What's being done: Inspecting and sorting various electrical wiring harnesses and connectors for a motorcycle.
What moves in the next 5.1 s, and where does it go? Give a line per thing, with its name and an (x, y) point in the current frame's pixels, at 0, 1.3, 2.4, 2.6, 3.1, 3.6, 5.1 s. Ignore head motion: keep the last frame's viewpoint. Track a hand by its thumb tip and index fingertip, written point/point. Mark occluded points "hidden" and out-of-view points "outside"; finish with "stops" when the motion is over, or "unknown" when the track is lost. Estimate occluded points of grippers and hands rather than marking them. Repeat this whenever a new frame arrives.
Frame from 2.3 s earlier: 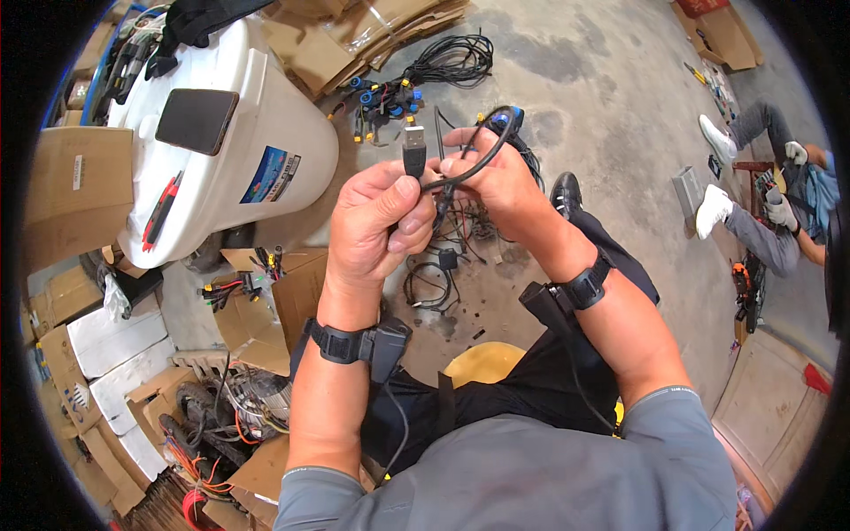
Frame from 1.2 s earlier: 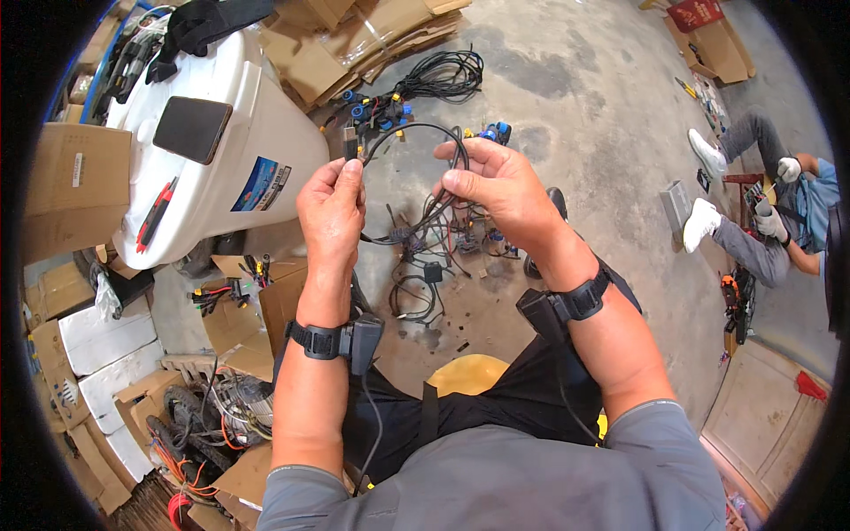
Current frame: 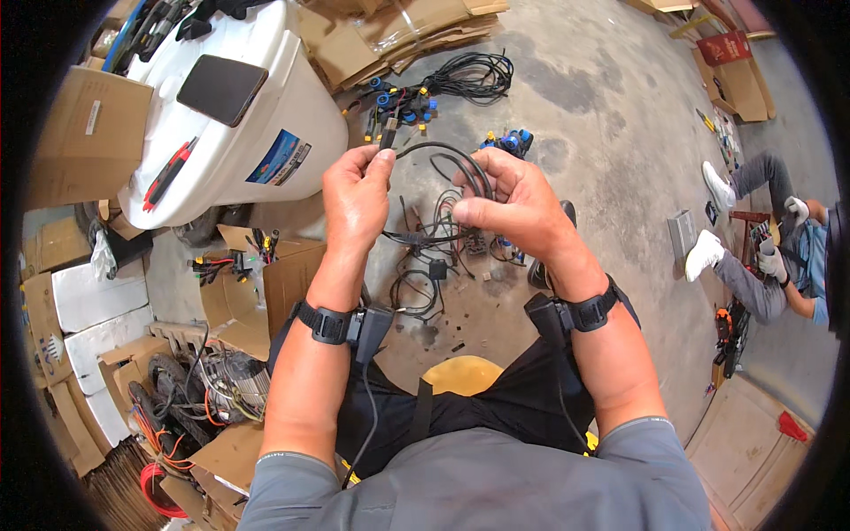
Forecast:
black wiring harness with USB plug and connectors: (452, 212) (466, 219) (470, 195) (476, 185) (462, 184) (466, 176) (459, 195)
left hand: (389, 151)/(388, 151) (421, 158)/(426, 159) (384, 151)/(386, 154) (368, 146)/(371, 149) (329, 140)/(332, 142) (324, 138)/(328, 143) (367, 148)/(393, 144)
right hand: (459, 207)/(457, 181) (501, 158)/(472, 144) (557, 121)/(543, 120) (607, 121)/(590, 118) (616, 136)/(595, 127) (680, 130)/(667, 109) (509, 162)/(489, 139)

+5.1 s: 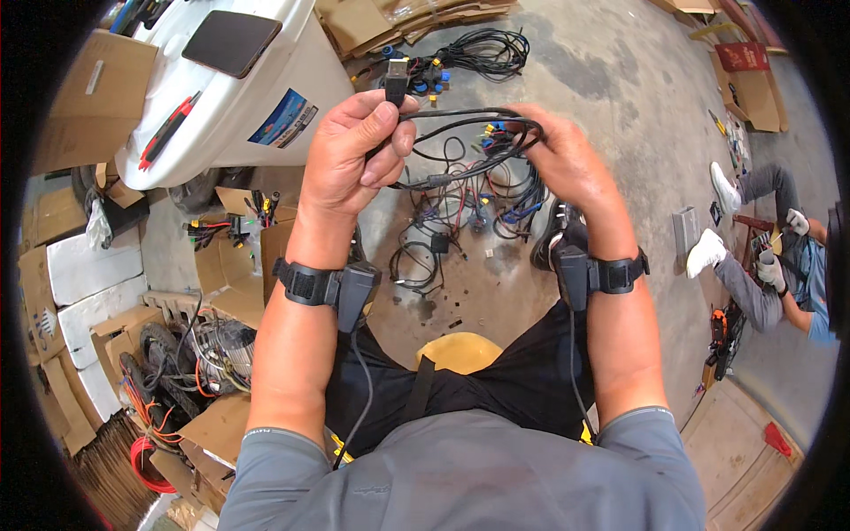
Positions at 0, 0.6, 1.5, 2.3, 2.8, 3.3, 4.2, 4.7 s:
black wiring harness with USB plug and connectors: (475, 162) (476, 170) (438, 163) (445, 165) (459, 169) (469, 172) (461, 190) (460, 170)
left hand: (385, 104)/(413, 102) (364, 100)/(400, 94) (375, 92)/(400, 88) (399, 100)/(405, 90) (441, 132)/(441, 110) (459, 161)/(460, 157) (443, 125)/(459, 135) (372, 90)/(393, 99)
right hand: (527, 135)/(508, 109) (447, 216)/(424, 148) (431, 221)/(424, 189) (461, 180)/(460, 167) (470, 159)/(474, 107) (484, 140)/(481, 127) (460, 164)/(461, 113) (447, 177)/(443, 170)

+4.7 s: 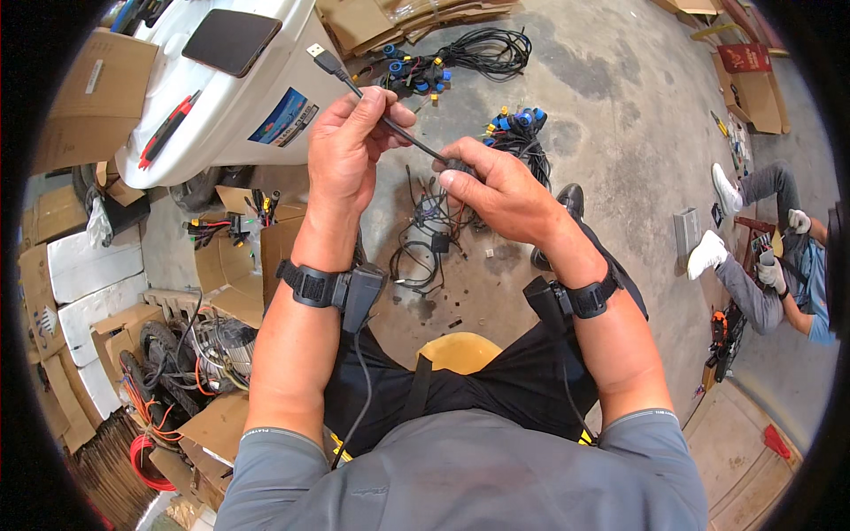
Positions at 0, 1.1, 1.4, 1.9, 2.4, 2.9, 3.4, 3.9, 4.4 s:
black wiring harness with USB plug and connectors: (458, 170) (470, 198) (491, 204) (512, 185) (510, 187) (515, 210) (507, 200) (522, 184) (539, 178)
left hand: (370, 90)/(391, 99) (429, 138)/(424, 134) (430, 173)/(428, 172) (407, 252)/(400, 255) (393, 198)/(396, 200) (383, 186)/(390, 162) (458, 249)/(464, 233) (438, 228)/(439, 218) (416, 226)/(418, 215)
right hand: (445, 177)/(442, 170) (476, 204)/(478, 192) (499, 197)/(488, 191) (577, 195)/(562, 186) (576, 182)/(562, 175) (538, 153)/(520, 138) (516, 144)/(498, 125) (608, 121)/(597, 102) (649, 117)/(646, 104)

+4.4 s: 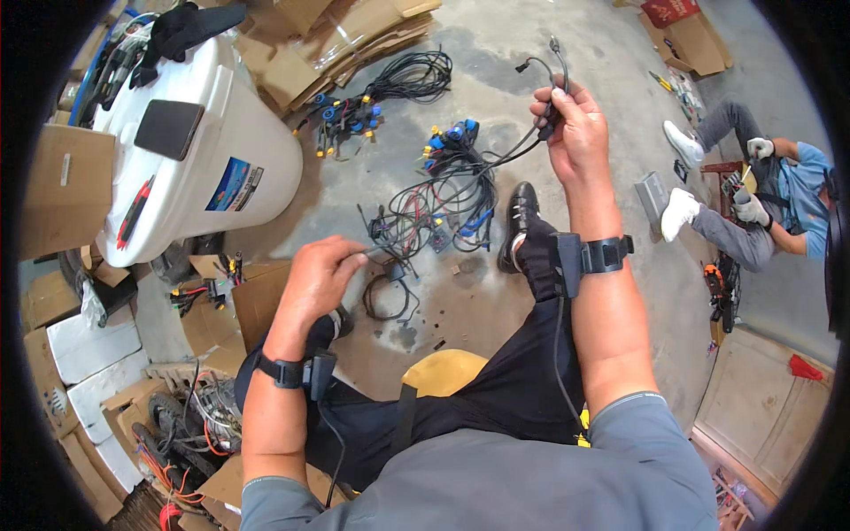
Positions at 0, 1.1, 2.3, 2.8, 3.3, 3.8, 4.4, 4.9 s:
black wiring harness with USB plug and connectors: (458, 186) (407, 202) (392, 226) (430, 213) (422, 187) (419, 180) (417, 180) (437, 193)
left hand: (359, 260)/(359, 250) (333, 207)/(348, 207) (347, 213)/(363, 216) (350, 214)/(353, 212) (398, 289)/(389, 290) (405, 276)/(386, 265) (401, 272)/(394, 277) (390, 277)/(387, 283)
right hand: (556, 91)/(551, 80) (421, 183)/(409, 181) (384, 240)/(390, 234) (439, 155)/(433, 161) (504, 140)/(485, 141) (566, 145)/(540, 144) (567, 149)/(546, 149) (560, 150)/(539, 145)

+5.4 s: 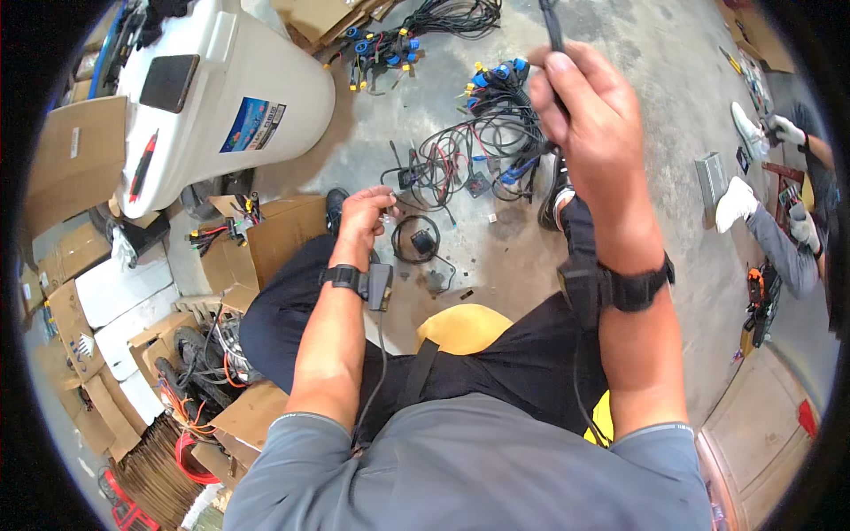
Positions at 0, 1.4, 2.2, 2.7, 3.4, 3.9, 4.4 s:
black wiring harness with USB plug and connectors: (491, 146) (394, 156) (393, 186) (389, 168) (454, 138) (477, 131) (476, 132)
left hand: (393, 201)/(392, 192) (297, 116)/(305, 110) (261, 110)/(285, 99) (281, 115)/(298, 105) (367, 151)/(373, 147) (408, 212)/(399, 213) (362, 154)/(368, 149)
right hand: (555, 59)/(531, 61) (402, 156)/(410, 152) (419, 198)/(420, 179) (394, 146)/(394, 137) (589, 3)/(573, 5) (627, 6)/outside (586, 9)/(573, 4)

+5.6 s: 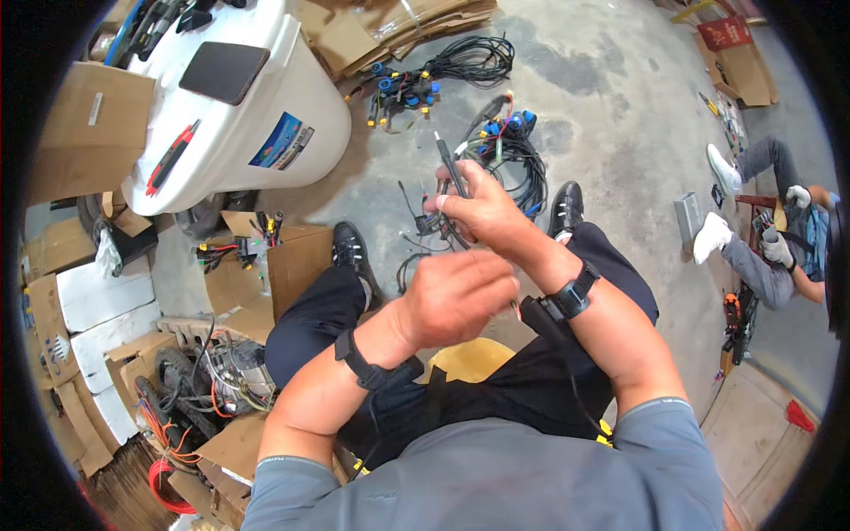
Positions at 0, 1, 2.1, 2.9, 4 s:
black wiring harness with USB plug and connectors: (485, 173) (483, 198) (481, 155) (492, 166) (511, 177)
left hand: (499, 295)/(506, 285) (428, 176)/(436, 152) (466, 219)/(475, 201) (473, 225)/(472, 217) (449, 185)/(448, 198)
right hand: (439, 203)/(439, 181) (422, 228)/(408, 192) (475, 151)/(464, 162) (490, 146)/(473, 146) (559, 100)/(548, 100)

